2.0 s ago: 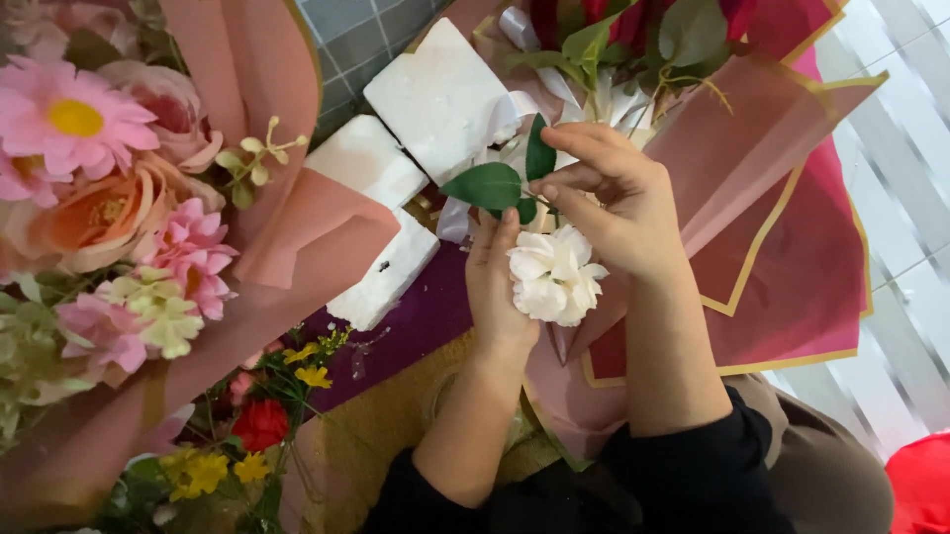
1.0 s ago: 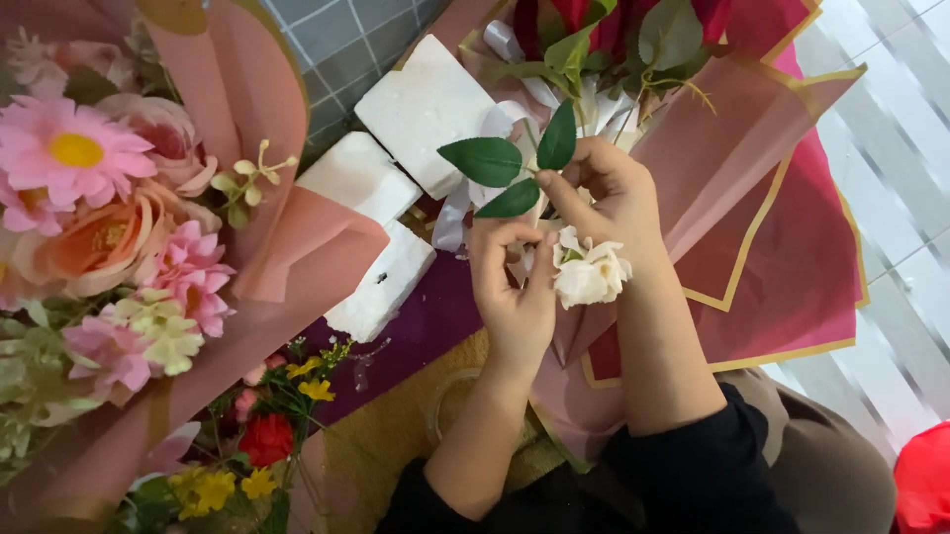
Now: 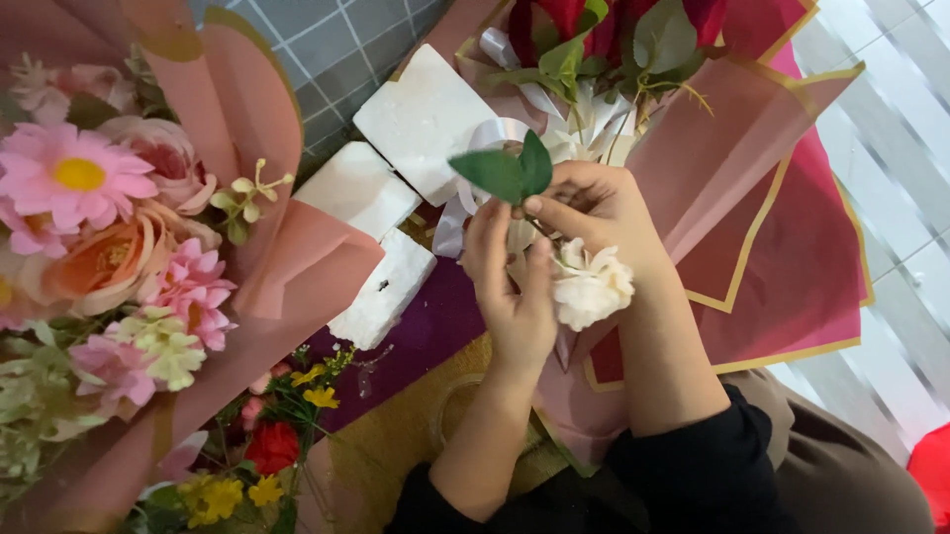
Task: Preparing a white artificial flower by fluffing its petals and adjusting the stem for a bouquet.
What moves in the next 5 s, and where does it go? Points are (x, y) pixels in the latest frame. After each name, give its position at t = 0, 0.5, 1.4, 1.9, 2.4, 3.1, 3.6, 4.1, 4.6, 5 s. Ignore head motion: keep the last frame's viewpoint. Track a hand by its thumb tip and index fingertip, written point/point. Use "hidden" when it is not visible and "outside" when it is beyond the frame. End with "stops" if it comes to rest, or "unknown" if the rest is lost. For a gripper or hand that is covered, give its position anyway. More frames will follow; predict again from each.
white artificial flower with leafy stem: (589, 282) (573, 303) (573, 283) (581, 268) (587, 276) (571, 263) (560, 259) stops
left hand: (546, 239)/(509, 194) (528, 233)/(491, 210) (515, 231)/(483, 210) (522, 232)/(512, 234) (519, 239)/(517, 223) (506, 229)/(498, 202) (494, 233)/(496, 202) (513, 229)/(511, 200) (515, 227)/(507, 194) (507, 228)/(504, 202)
right hand: (523, 204)/(522, 190) (523, 225)/(521, 220) (506, 210)/(508, 208) (525, 205)/(525, 196) (536, 197)/(543, 186) (536, 189)/(532, 174) (528, 189)/(523, 179) stops

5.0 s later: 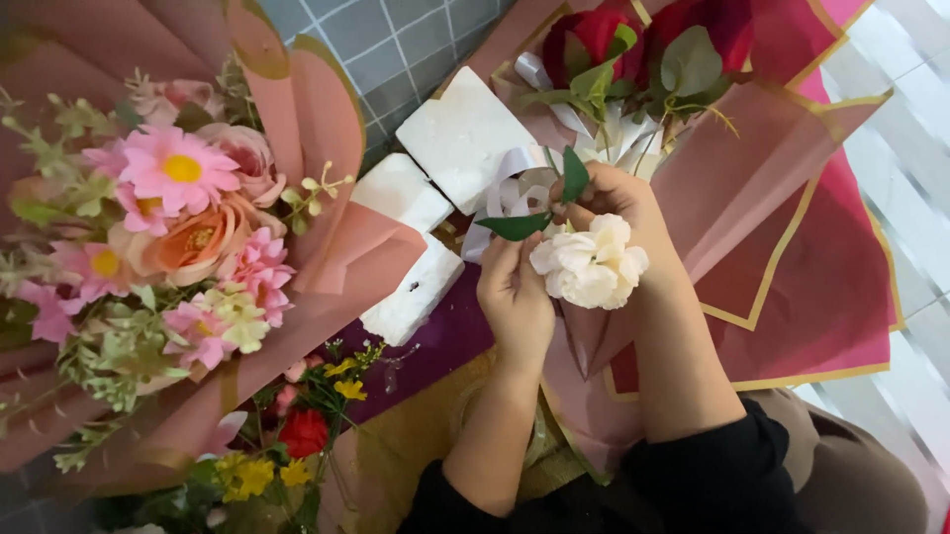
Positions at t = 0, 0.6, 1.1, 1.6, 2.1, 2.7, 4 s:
left hand: (534, 237)/(533, 211) (527, 235)/(535, 209) (535, 235)/(540, 208) (521, 237)/(524, 215) (530, 238)/(525, 230) (543, 235)/(535, 220) (537, 238)/(525, 218)

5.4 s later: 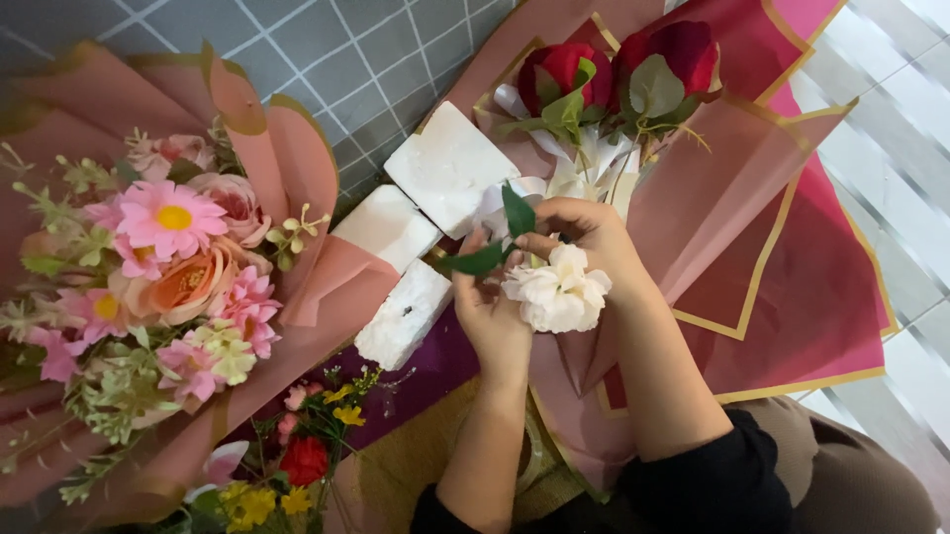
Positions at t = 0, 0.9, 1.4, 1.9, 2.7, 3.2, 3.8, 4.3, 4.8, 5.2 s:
white artificial flower with leafy stem: (557, 288) (560, 298) (551, 277) (578, 282) (599, 294) (595, 291) (600, 294) (597, 299) stops
left hand: (516, 259)/(485, 237) (500, 255)/(503, 245) (491, 264)/(471, 247) (592, 297)/(552, 273) (572, 311)/(543, 339) (567, 318)/(545, 335) (571, 321)/(549, 339) (572, 323)/(553, 340) stops
right hand: (515, 240)/(517, 227) (532, 234)/(526, 215) (529, 219)/(527, 212) (555, 203)/(558, 200) (586, 195)/(590, 192) (559, 197)/(561, 184) (559, 203)/(552, 193) (550, 209)/(546, 201) (556, 207)/(544, 202) (550, 212)/(545, 205)

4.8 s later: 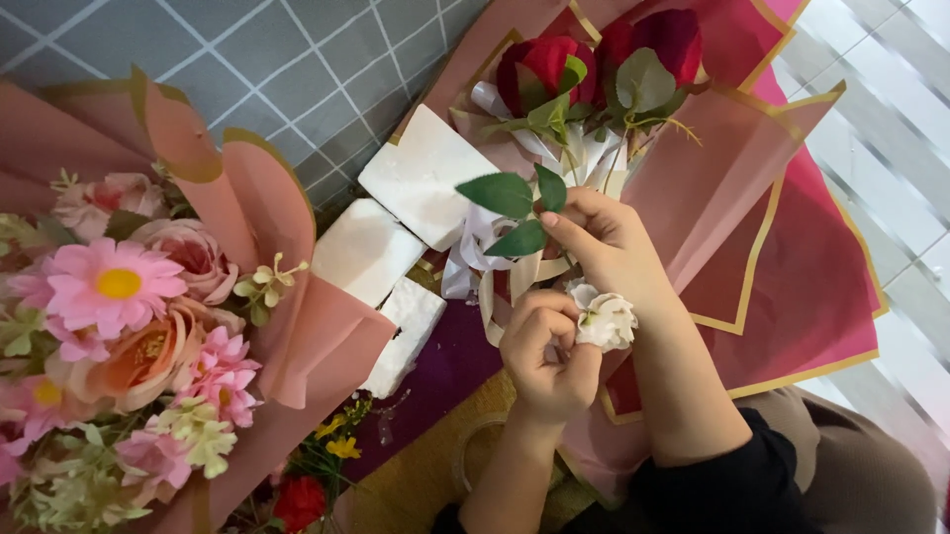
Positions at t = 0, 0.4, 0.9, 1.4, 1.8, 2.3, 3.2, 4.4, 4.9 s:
white artificial flower with leafy stem: (601, 316) (602, 317) (601, 320) (595, 316) (592, 312) (594, 310) (541, 299) (497, 278) (499, 284)
left hand: (577, 340)/(559, 362) (578, 342)/(564, 362) (576, 340)/(558, 358) (567, 334)/(553, 354) (567, 331)/(554, 354) (571, 334)/(560, 354) (520, 311)/(490, 330) (425, 284)/(423, 264) (460, 290)/(444, 285)
right hand: (550, 216)/(536, 211) (543, 221)/(537, 213) (542, 224)/(526, 224) (545, 244)/(534, 241) (550, 234)/(547, 221) (560, 222)/(574, 200) (553, 224)/(539, 214) (521, 306)/(528, 239) (515, 310)/(492, 233)

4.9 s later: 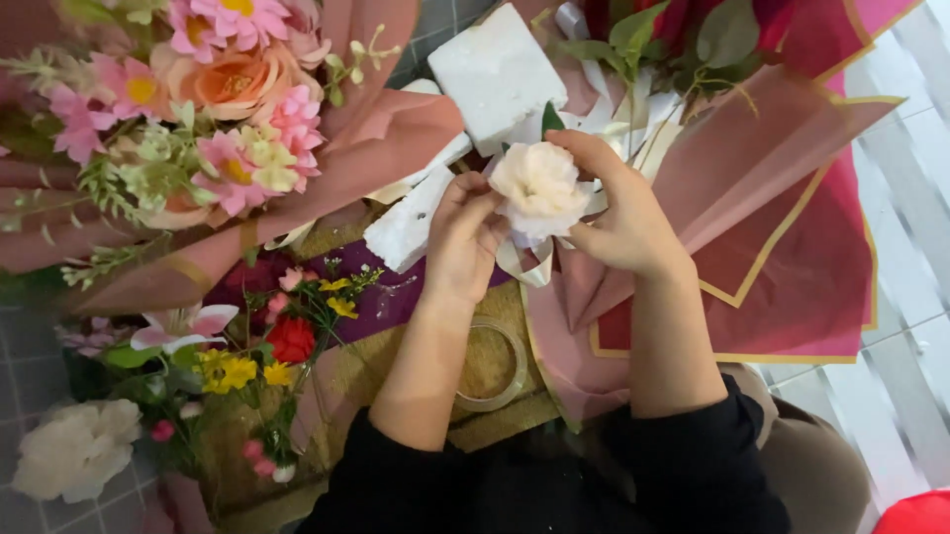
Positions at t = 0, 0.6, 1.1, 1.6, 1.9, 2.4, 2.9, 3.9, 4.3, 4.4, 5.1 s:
white artificial flower with leafy stem: (539, 190) (551, 201) (572, 179) (567, 184) (566, 188) (554, 207) (546, 221) (530, 229) (530, 225) (538, 223) (522, 214)
left hand: (500, 189)/(485, 181) (483, 199)/(481, 188) (542, 221)/(537, 230) (548, 215)/(547, 192) (556, 219)/(544, 182) (541, 224)/(525, 184) (530, 224)/(526, 189) (545, 232)/(534, 196) (534, 239)/(531, 197) (547, 239)/(525, 206) (516, 227)/(504, 192)
right hand: (547, 217)/(550, 133) (534, 219)/(534, 169) (573, 180)/(566, 147) (579, 184)/(550, 163) (574, 183)/(542, 169) (598, 192)/(543, 144) (588, 178)/(591, 165) (559, 241)/(556, 195) (559, 227)/(585, 212) (549, 240)/(594, 236) (580, 198)/(573, 184)

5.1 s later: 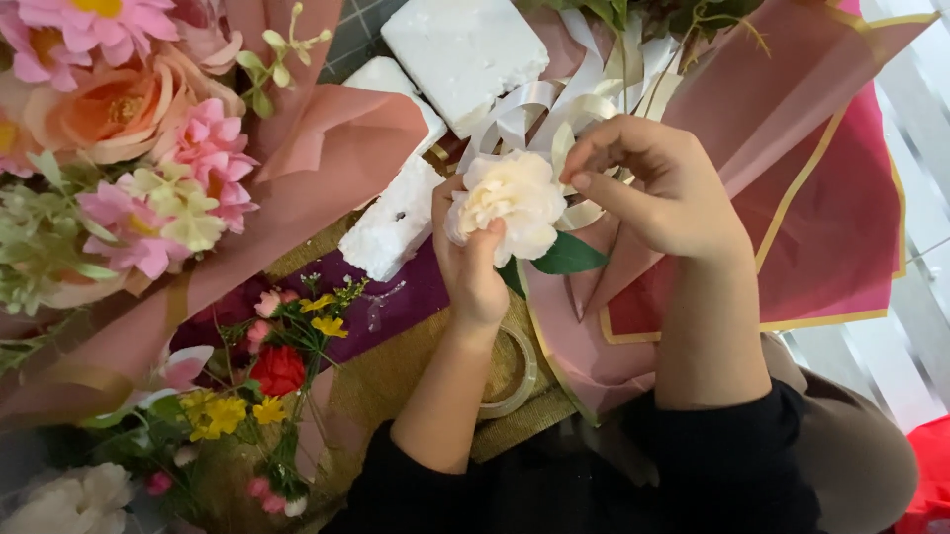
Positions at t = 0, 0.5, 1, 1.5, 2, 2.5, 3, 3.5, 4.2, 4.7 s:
white artificial flower with leafy stem: (508, 206) (522, 210) (538, 211) (538, 208) (540, 210) (540, 216) (536, 219) (521, 201) (533, 213) (520, 178)
left hand: (502, 221)/(485, 182) (527, 225)/(508, 183) (541, 237)/(525, 196) (537, 225)/(521, 196) (542, 228)/(523, 195) (545, 226)/(523, 177) (497, 238)/(516, 173) (470, 224)/(481, 158) (495, 205)/(518, 161) (515, 192)/(505, 153)
right hand: (571, 180)/(563, 165) (558, 194)/(559, 171) (560, 186)/(567, 164) (566, 161)/(586, 133) (546, 185)/(556, 177) (576, 159)/(578, 151) (577, 178)/(572, 162) (580, 192)/(570, 143) (538, 228)/(526, 185) (535, 185)/(537, 119)

